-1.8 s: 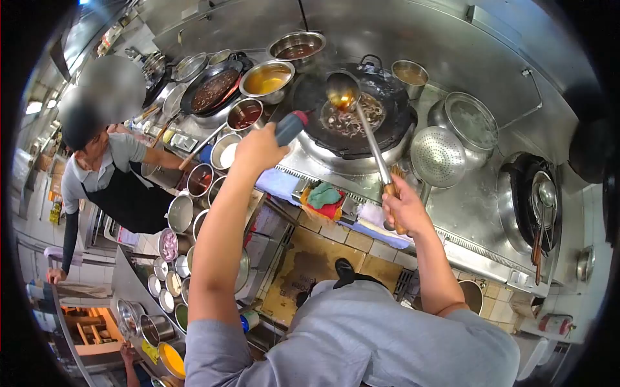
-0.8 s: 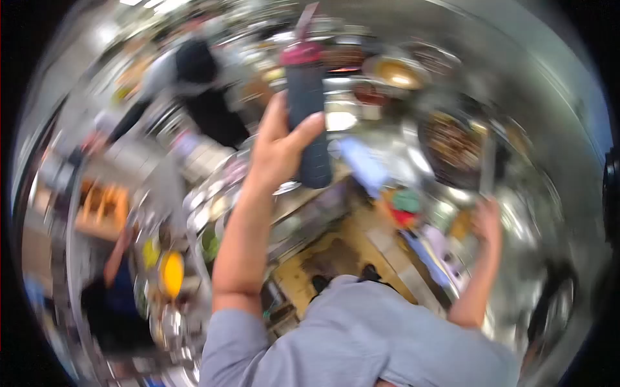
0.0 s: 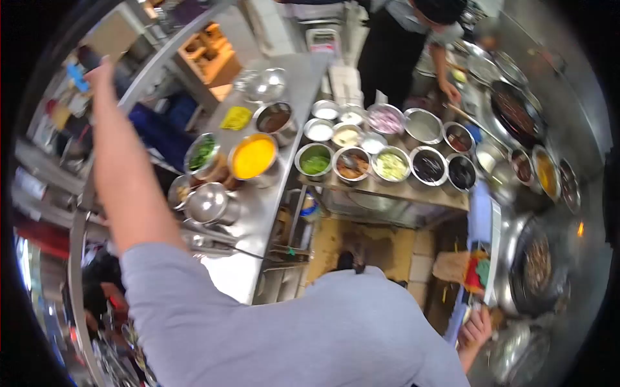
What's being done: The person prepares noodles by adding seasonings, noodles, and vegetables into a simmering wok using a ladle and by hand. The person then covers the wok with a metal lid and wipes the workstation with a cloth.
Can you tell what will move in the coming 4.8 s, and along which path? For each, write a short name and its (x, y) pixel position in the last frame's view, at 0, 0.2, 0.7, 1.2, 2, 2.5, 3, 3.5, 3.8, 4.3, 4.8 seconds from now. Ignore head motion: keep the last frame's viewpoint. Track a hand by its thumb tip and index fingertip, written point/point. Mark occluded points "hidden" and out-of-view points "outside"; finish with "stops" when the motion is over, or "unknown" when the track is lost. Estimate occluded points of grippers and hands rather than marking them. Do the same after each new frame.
long steel ladle with wooden handle: (465, 227) (425, 198) (313, 154) (297, 163) (309, 158) (318, 125) (308, 143) (296, 148) (288, 184) (292, 177) (320, 152)
dark squeeze bottle with red cap: (107, 51) (85, 63) hidden hidden hidden hidden hidden hidden hidden hidden hidden
small metal seasoning spoon: (347, 134) (347, 134) (347, 134) (339, 127) (352, 128) (357, 110) (351, 104) (335, 113) (325, 127) (327, 121) (354, 137)
left hand: (108, 54)/(85, 80) (100, 50)/(76, 77) (318, 166)/(321, 165) (292, 186)/(298, 185) (312, 168)/(313, 170) (307, 141)/(321, 137) (317, 149)/(316, 152) (293, 167)/(300, 164) (291, 204)/(291, 200) (301, 187)/(301, 187) (328, 161)/(329, 158)
right hand: (485, 313)/(484, 313) (444, 273)/(433, 257) (348, 175)/(341, 185) (342, 128)/(341, 127) (360, 124)/(360, 126) (364, 111)/(364, 111) (372, 103)/(369, 103) (343, 109)/(342, 109) (331, 124)/(330, 123) (344, 113)/(342, 115) (371, 155)/(374, 157)

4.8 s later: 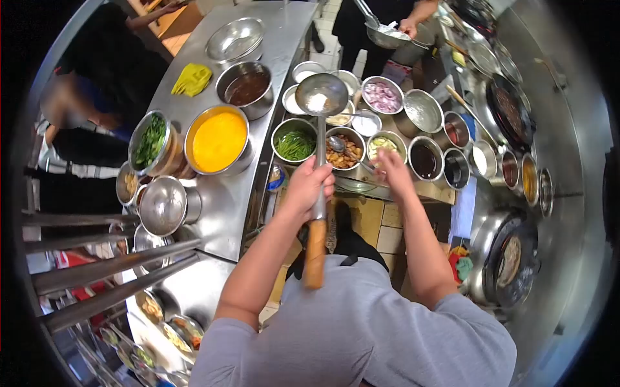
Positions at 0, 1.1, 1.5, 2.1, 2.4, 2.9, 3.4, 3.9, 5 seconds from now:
long steel ladle with wooden handle: (321, 150) (505, 298) (517, 297) (523, 302) (515, 309) outside hidden hidden hidden
pale sheet of dried noodles: hidden hidden hidden hidden hidden hidden hidden (180, 355) (211, 351)
left hand: (332, 165)/(333, 159) (332, 260)/(332, 262) (388, 233)/(385, 232) (388, 220)/(385, 222) (396, 227)/(394, 228) (403, 230)/(399, 231) (389, 268)/(385, 262) (207, 354)/(211, 348) outside/(196, 383)
right hand: (380, 153)/(378, 152) (489, 311)/(488, 307) (509, 312)/(508, 311) (498, 319)/(504, 320) (493, 322)/(492, 320) outside (509, 334)/(514, 331) (486, 259)/(481, 256) (533, 282)/(536, 279)

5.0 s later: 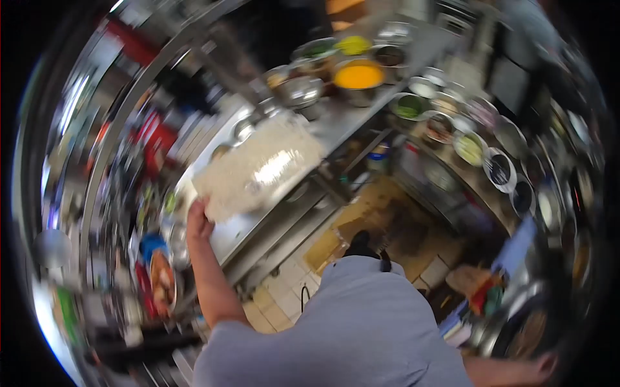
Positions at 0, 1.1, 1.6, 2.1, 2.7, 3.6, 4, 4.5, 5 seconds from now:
long steel ladle with wooden handle: hidden outside outside outside (522, 357) (522, 362) (533, 365) (531, 363) (515, 369)
pale sheet of dried noodles: (258, 169) (534, 352) (543, 337) (549, 324) (571, 308) (569, 308) (559, 314) (563, 309) (559, 314)
left hand: (209, 197)/(213, 188) (539, 331)/(537, 334) unknown
right hand: (550, 346)/(554, 345) outside unknown

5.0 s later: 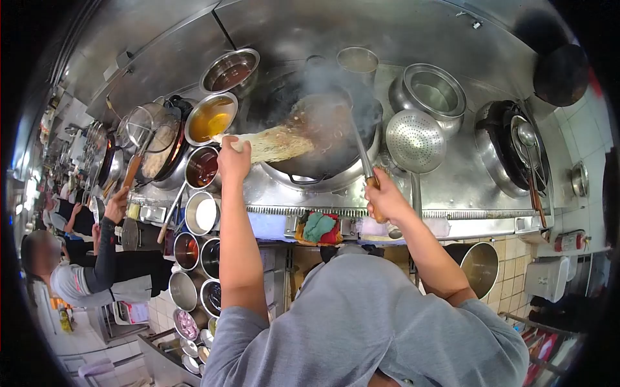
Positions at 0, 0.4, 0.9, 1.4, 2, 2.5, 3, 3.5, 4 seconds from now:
long steel ladle with wooden handle: (360, 147) (350, 147) (357, 147) (369, 130) (353, 135) (359, 144) (358, 120) (338, 145) (338, 137)
pale sheet of dried noodles: (269, 144) (277, 132) (273, 131) (278, 132) (293, 132) (274, 134) (293, 135) (298, 132) (294, 127)
left hand: (245, 144)/(234, 141) (258, 136)/(249, 130) (258, 141)/(250, 134) (257, 129)/(249, 121) (279, 133)/(272, 128) (260, 128)/(255, 122) (280, 135)/(277, 134) (282, 133)/(275, 138) (278, 119)/(274, 117)
right hand: (366, 188)/(369, 173) (375, 193)/(372, 176) (376, 181)/(370, 171) (377, 179)/(385, 157) (377, 165)/(369, 153) (371, 172)/(368, 167) (373, 181)/(375, 158) (362, 183)/(360, 168) (365, 179)/(364, 159)

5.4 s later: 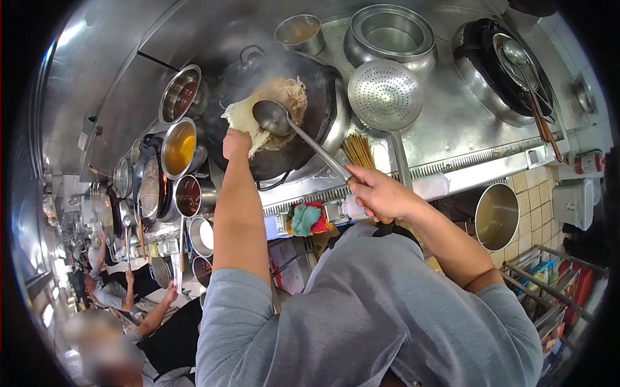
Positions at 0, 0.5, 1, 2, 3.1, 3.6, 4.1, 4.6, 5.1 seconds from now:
long steel ladle with wooden handle: (316, 148) (300, 141) (295, 138) (311, 128) (294, 129) (273, 155) (271, 152) (258, 203) (283, 152)
pale sheet of dried noodles: (248, 120) (248, 135) (250, 136) (237, 130) (268, 130) stops
left hand: (249, 132)/(234, 135) (239, 132)/(235, 141) (235, 130)/(230, 136) (229, 128)/(228, 131) (282, 241)/(282, 236) (322, 303)/(326, 302) (306, 285)/(307, 281) (311, 301)/(311, 298) (308, 280)/(311, 278)
right hand: (353, 189)/(347, 170) (331, 170)/(326, 153) (321, 169)/(317, 156) (346, 169)/(345, 149) (349, 159)/(339, 139) (330, 192)/(324, 170) (308, 184)/(310, 161) (306, 238)/(302, 216) (314, 181)/(311, 163)

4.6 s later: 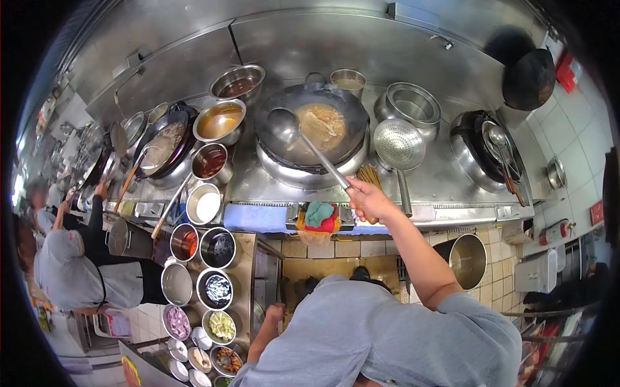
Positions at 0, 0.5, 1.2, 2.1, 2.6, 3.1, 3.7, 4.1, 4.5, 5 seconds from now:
long steel ladle with wooden handle: (320, 157) (344, 136) (415, 153) hidden hidden hidden (421, 200) (421, 167) (370, 134) (348, 141)
small steel bowl: hidden hidden hidden outside outside outside (297, 210) (294, 138) (306, 101) (290, 103)
thick yellow noodles: hidden hidden hidden outside outside outside (297, 210) (294, 139) (305, 101) (324, 102)
left hand: (284, 312)/(285, 310) (289, 287)/(291, 288) (311, 302)/(314, 301) outside outside outside (279, 241)/(277, 234) (279, 153)/(278, 153) (309, 116)/(307, 123) (293, 118)/(290, 114)
right hand: (351, 192)/(346, 181) (360, 161)/(357, 153) (426, 210)/(423, 196) (299, 223)/(289, 218) (287, 326)/(279, 326) (352, 220)/(342, 219) (438, 239)/(430, 237) (426, 213)/(424, 209) (388, 215)/(394, 199) (369, 166)/(363, 167)

